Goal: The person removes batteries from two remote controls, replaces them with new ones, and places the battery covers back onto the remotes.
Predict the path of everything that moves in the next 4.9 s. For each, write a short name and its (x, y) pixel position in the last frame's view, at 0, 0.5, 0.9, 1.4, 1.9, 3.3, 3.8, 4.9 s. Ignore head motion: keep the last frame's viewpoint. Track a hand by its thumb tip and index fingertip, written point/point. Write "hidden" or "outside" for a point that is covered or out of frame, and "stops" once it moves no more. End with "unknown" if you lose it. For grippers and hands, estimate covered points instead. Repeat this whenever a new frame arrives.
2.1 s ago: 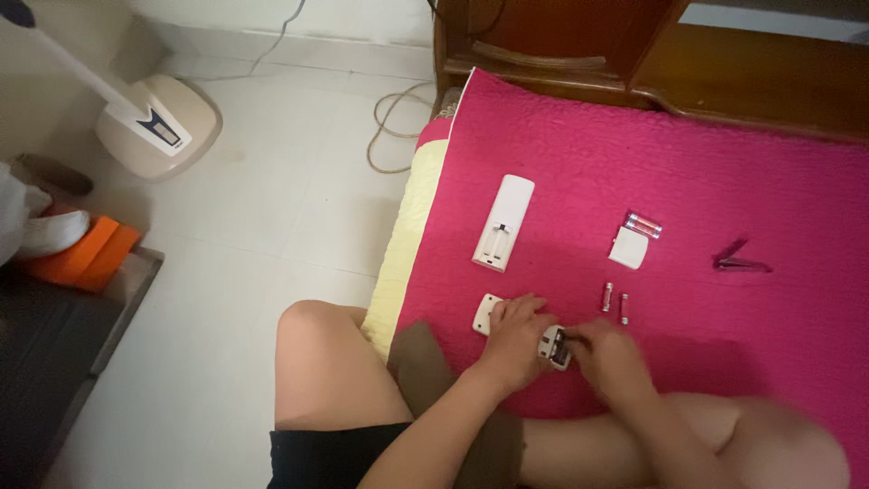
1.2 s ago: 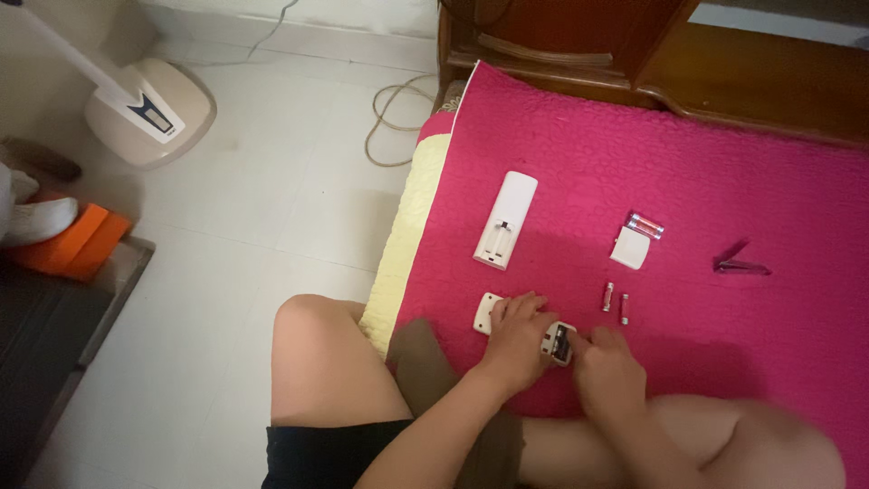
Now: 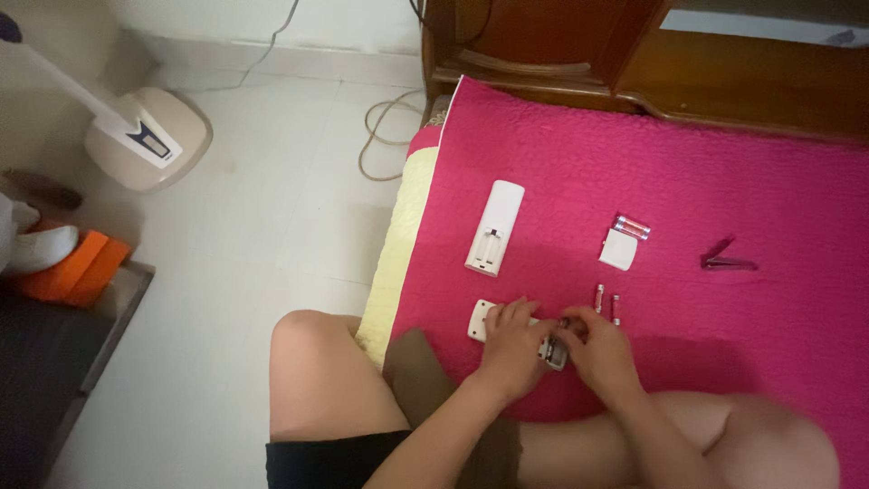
black battery: (563, 326) (586, 307) (588, 314) (588, 303) stops
left hand: (545, 363)/(556, 322) (572, 325)/(581, 309) (576, 339)/(580, 305) (540, 370)/(546, 322) (548, 364)/(546, 323) (542, 368)/(547, 323) stops
right hand: (561, 330)/(567, 314) (598, 297)/(596, 289) (601, 300)/(596, 294) (566, 346)/(563, 337) (562, 341)/(555, 331) (561, 343)/(558, 333) (568, 337)/(565, 334) (552, 361)/(557, 346)

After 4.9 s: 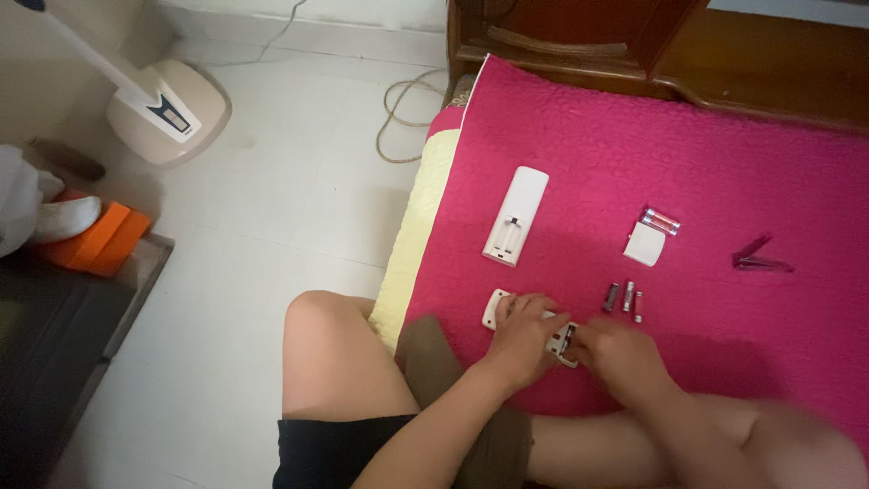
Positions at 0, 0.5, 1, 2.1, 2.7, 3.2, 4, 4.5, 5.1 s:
right hand: (570, 353)/(576, 339) (580, 363)/(575, 350) (571, 356)/(578, 344) (584, 330)/(582, 326) (569, 358)/(570, 334) (576, 349)/(582, 339) (576, 347)/(584, 331) (568, 356)/(589, 339) (573, 340)/(582, 331)

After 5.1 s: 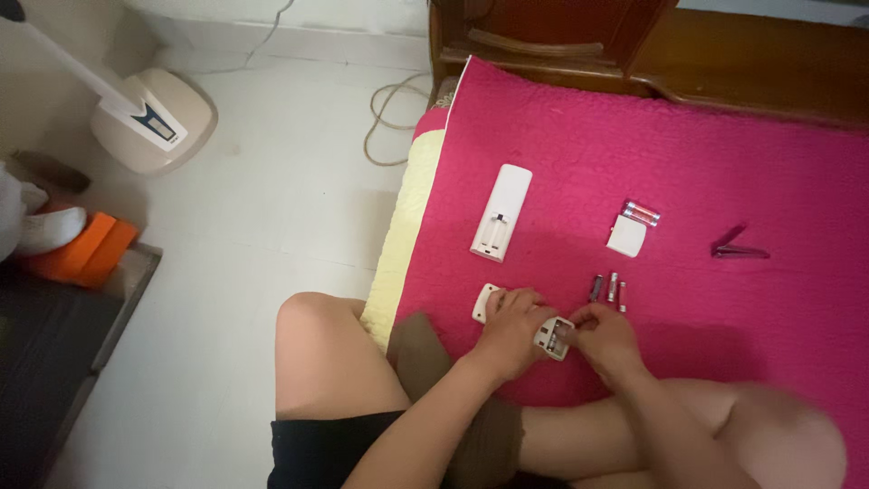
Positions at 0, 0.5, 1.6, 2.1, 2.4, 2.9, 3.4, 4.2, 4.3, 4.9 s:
wide cream remote control: (523, 321) (524, 321) (521, 320) (520, 319) (521, 318) (522, 321) (525, 326) (530, 325) (530, 320) (546, 328)
black battery: (554, 337) (556, 341) (547, 337) (548, 332) (549, 329) (550, 337) (551, 348) (535, 346) stops
left hand: (546, 353)/(555, 313) (545, 355)/(555, 313) (542, 350)/(552, 313) (543, 349)/(552, 310) (542, 349)/(552, 308) (545, 353)/(555, 313) (538, 364)/(556, 325) (535, 358)/(542, 297) (527, 356)/(520, 285) (500, 348)/(490, 322)
right hand: (560, 331)/(568, 322) (570, 326)/(581, 315) (569, 324)/(568, 318) (575, 325)/(574, 320) (569, 328)/(569, 318) (570, 324)/(568, 315) (573, 336)/(572, 335) (567, 345)/(568, 332) (568, 345)/(576, 340) (544, 337)/(541, 329)

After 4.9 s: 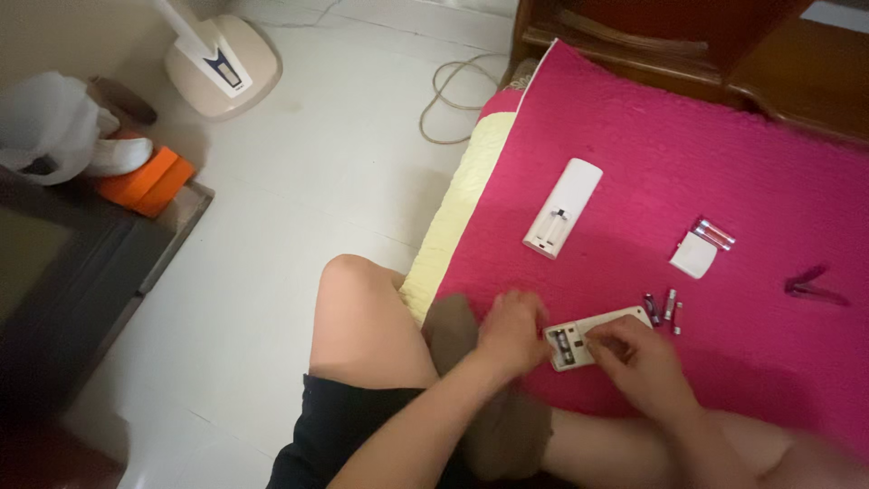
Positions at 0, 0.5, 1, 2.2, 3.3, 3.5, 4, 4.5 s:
wide cream remote control: (597, 338) (595, 335) (593, 333) (607, 343) (584, 314) (581, 317) (584, 307) (603, 296)
black battery: (565, 348) (555, 345) (549, 340) (608, 296) hidden hidden (642, 301) (640, 307)
left hand: (545, 349)/(539, 322) (555, 361)/(537, 326) (548, 353)/(540, 326) (554, 341)/(550, 334) (545, 340)/(540, 334) (545, 340)/(539, 330) (555, 332)/(549, 319) (575, 323)/(571, 300)
right hand: (592, 347)/(590, 338) (573, 351)/(560, 335) (562, 332)/(558, 323) (605, 288)/(615, 280) (620, 299)/(628, 262) (608, 307)/(632, 264) (636, 312)/(647, 283) (631, 314)/(638, 297)

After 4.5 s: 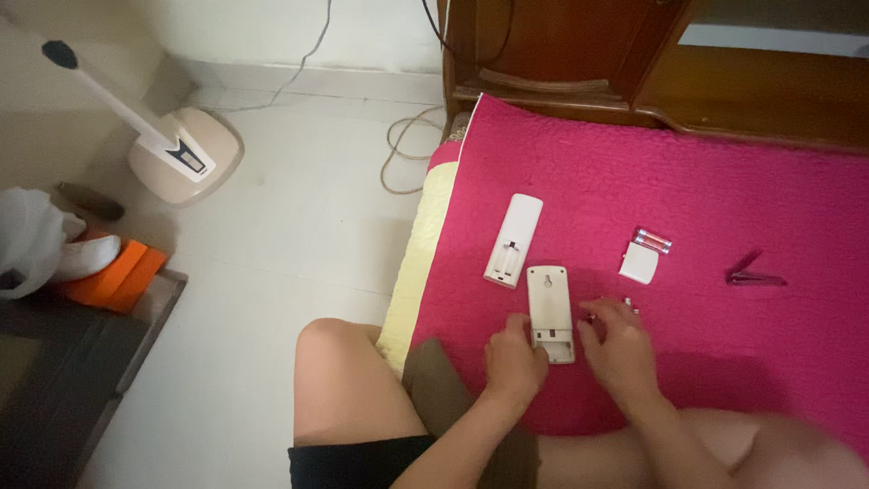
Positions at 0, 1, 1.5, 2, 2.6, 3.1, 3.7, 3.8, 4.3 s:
wide cream remote control: (550, 314) (553, 308) (551, 299) (562, 293) (569, 290) stops
slim white remote control: (513, 240) (513, 240) (513, 240) (513, 240) (513, 240) (514, 241) (516, 282) (513, 297) (517, 297)
red and silver battery: (634, 322) (634, 322) (634, 322) (634, 322) (631, 322) (603, 308) (551, 325) (556, 323) (540, 323)
left hand: (534, 343)/(527, 321) (531, 347)/(535, 323) (534, 343)/(540, 312) (539, 342)/(546, 322) (565, 336)/(570, 313) (521, 282)/(491, 253) (528, 328)/(497, 299) (525, 346)/(496, 318) (537, 337)/(530, 312)
right hand: (584, 325)/(588, 307) (548, 354)/(549, 350) (553, 349)/(556, 348) (552, 337)/(558, 328) (619, 332)/(635, 319) (609, 315)/(613, 309) (550, 338)/(549, 330) (554, 334)/(554, 327) (554, 332)/(541, 327)

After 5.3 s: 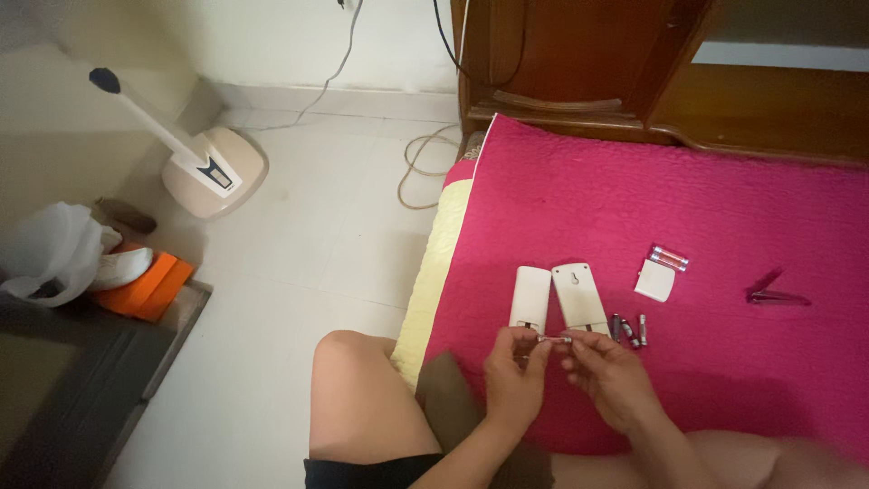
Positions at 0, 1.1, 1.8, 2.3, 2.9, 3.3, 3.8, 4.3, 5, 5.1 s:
red and silver battery: (554, 340) (603, 335) (597, 348) (590, 350) (592, 350) (593, 350) (595, 351) (595, 351) hidden hidden
red and silver battery: (642, 329) (642, 329) (642, 329) (642, 329) (642, 329) (642, 329) (642, 329) (643, 323) (578, 346) (581, 348)
left hand: (546, 346)/(536, 340) (583, 365)/(581, 349) (581, 388)/(575, 348) (582, 388)/(577, 352) (576, 387)/(575, 347) (577, 379)/(576, 346) (573, 384)/(575, 346) (579, 386)/(575, 340) (571, 356)/(572, 339) (567, 350)/(567, 341)
right hand: (579, 344)/(565, 339) (621, 339)/(615, 335) (612, 345)/(613, 340) (613, 353)/(599, 347) (589, 355)/(581, 339) (588, 359)/(580, 352) (617, 338)/(621, 327) (643, 325)/(648, 303) (585, 352)/(581, 331) (584, 353)/(582, 328)

